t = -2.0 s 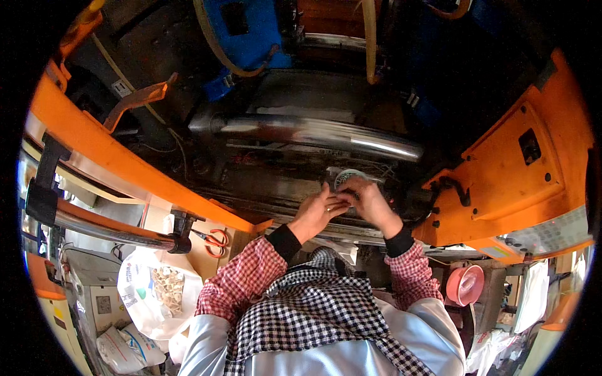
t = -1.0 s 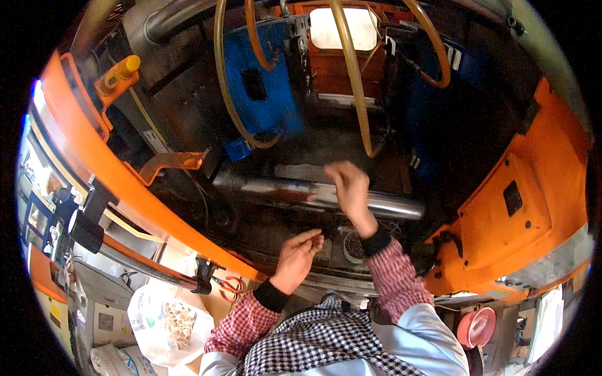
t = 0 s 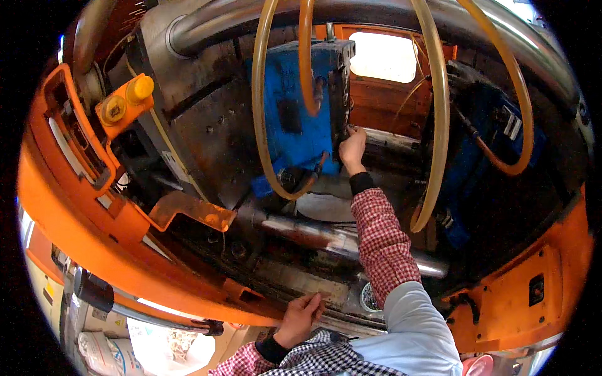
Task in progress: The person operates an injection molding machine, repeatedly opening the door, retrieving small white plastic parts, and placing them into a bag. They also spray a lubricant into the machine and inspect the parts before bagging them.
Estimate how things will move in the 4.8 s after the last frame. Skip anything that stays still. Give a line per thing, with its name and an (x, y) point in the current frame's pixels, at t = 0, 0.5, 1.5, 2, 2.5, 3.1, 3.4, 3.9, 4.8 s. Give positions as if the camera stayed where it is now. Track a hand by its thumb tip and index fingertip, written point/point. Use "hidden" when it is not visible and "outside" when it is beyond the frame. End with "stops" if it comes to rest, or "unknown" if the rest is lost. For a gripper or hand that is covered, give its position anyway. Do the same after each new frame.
handful of small metal inserts: (322, 299) (318, 282) hidden hidden hidden hidden hidden (315, 312) hidden
left hand: (319, 298)/(327, 296) (315, 277)/(324, 286) (314, 295)/(324, 296) (322, 292)/(327, 291) (340, 276)/(343, 271) (324, 295)/(338, 307) (335, 295)/(347, 301) (329, 322)/(326, 303) (316, 304)/(322, 307)
right hand: (347, 133)/(349, 130) (324, 279)/(323, 271) (353, 115)/(355, 112) (360, 124)/(361, 117) (323, 297)/(322, 290) (319, 306)/(316, 301) (334, 299)/(330, 295) (359, 165)/(360, 160) (351, 97)/(355, 97)

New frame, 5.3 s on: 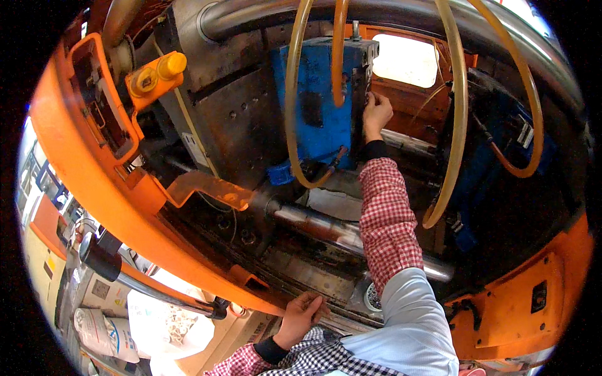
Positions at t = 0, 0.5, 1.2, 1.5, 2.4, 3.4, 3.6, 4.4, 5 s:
left hand: (319, 297)/(325, 299) (317, 291)/(324, 296) (315, 279)/(325, 293) (323, 290)/(330, 303) (317, 291)/(325, 300) (369, 300)/(381, 297) (373, 293)/(384, 288) (354, 310)/(367, 299) (314, 326)/(323, 316)
right hand: (371, 94)/(374, 94) (370, 108)/(373, 96) (335, 265)/(334, 260) (380, 117)/(383, 114) (369, 93)/(369, 79) (390, 315)/(393, 311) (389, 317)/(391, 314) (382, 184)/(380, 165) (366, 138)/(366, 124)

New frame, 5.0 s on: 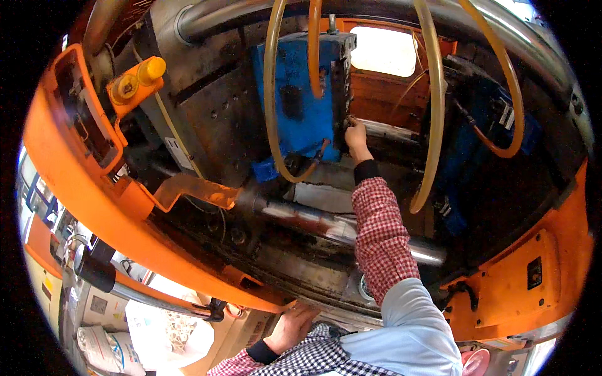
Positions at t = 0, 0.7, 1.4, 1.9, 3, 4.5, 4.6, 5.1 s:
orange sliding machine door with handle: (122, 240) (122, 240) (122, 240) (160, 249) (313, 220) (317, 286) stops
left hand: (311, 320)/(319, 309) (308, 321)/(315, 311) (248, 342)/(233, 338) (249, 300)/(245, 304) (489, 359)/(497, 333) (267, 373)/(261, 369) (266, 374)/(261, 370) outside/(278, 372)
right hand: (347, 130)/(347, 116) (350, 101)/(349, 83) (351, 87)/(351, 69) (343, 300)/(344, 299) (316, 340)/(321, 338) (315, 370)/(319, 368) (318, 370)/(322, 369) (329, 372)/(333, 370)

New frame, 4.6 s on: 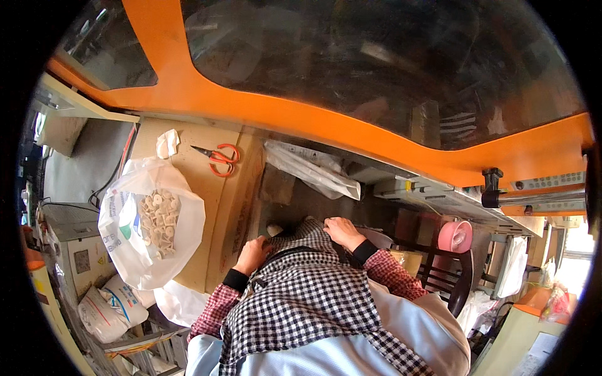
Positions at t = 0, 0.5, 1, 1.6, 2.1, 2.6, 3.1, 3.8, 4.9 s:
left hand: (272, 247)/(265, 244) (290, 248)/(284, 241) (298, 253)/(291, 249) (287, 254)/(282, 250) (274, 265)/(269, 262) (265, 266)/(260, 263) (256, 265)/(255, 260) (258, 238)/(259, 237) (282, 244)/(280, 243)
right hand: (325, 229)/(329, 227) (335, 231)/(339, 228) (340, 230)/(341, 224) (337, 225)/(338, 218) (333, 248)/(335, 243) (335, 245)/(338, 248) (333, 246)/(334, 246) (361, 279)/(370, 275) (363, 284)/(378, 278)

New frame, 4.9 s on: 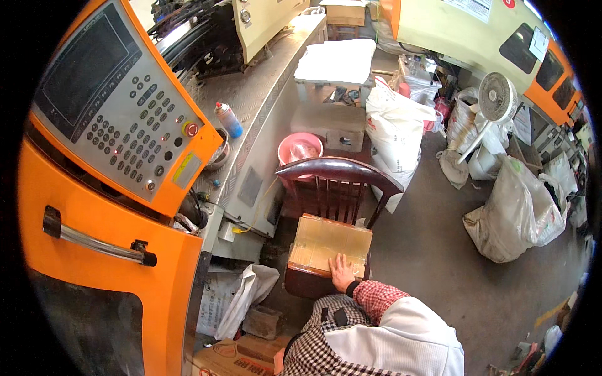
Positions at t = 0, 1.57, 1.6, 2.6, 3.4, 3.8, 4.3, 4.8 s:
orange sliding machine door with handle: (94, 310) (94, 310) (94, 310) (94, 310) (94, 310) (94, 310) (94, 310) (115, 329)
left hand: (288, 348)/(288, 348) (283, 325)/(285, 327) (283, 326)/(285, 328) (288, 356)/(292, 358) (285, 353)/(289, 356) (277, 350)/(275, 352) (272, 352)/(272, 353) (255, 350)/(259, 353)
right hand: (336, 275)/(331, 258) (327, 278)/(330, 261) (327, 278)/(330, 261) (331, 277)/(331, 260) (333, 272)/(334, 257) (230, 281)/(222, 265) (145, 214)/(145, 206) (139, 203)/(141, 186)

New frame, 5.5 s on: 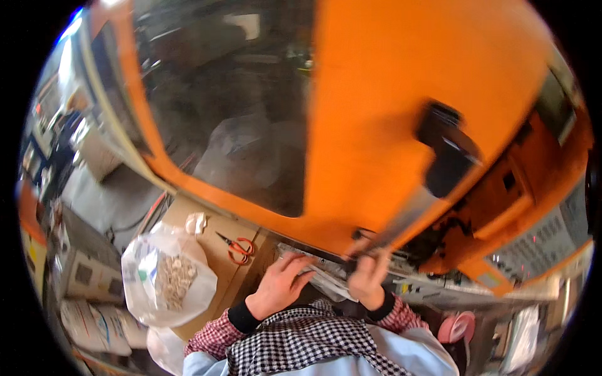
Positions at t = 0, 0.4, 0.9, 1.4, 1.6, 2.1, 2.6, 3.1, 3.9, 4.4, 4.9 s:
orange sliding machine door with handle: (315, 141) (226, 108) (186, 86) (189, 126) stops
white molded plastic parts on a runner: hidden hidden hidden hidden hidden (383, 77) (383, 77) (361, 71) (306, 208) (186, 275) hidden
left hand: (312, 276)/(313, 260) (283, 229)/(268, 204) (237, 201)/(219, 186) (244, 223)/(216, 210) (299, 235)/(292, 215) (361, 216)/(363, 225) (335, 208)/(342, 208) (288, 254)/(296, 261) (266, 280)/(273, 287) (212, 310)/(222, 309) (275, 249)/(286, 262)
right hand: (365, 259)/(364, 240) (278, 239)/(289, 206) (353, 210)/(353, 203) (381, 228)/(380, 223) (375, 232)/(374, 226) (377, 225)/(379, 221) (363, 166)/(362, 159) (378, 70)/(373, 72) (327, 205)/(318, 201) (204, 281)/(204, 275) (286, 257)/(285, 252)

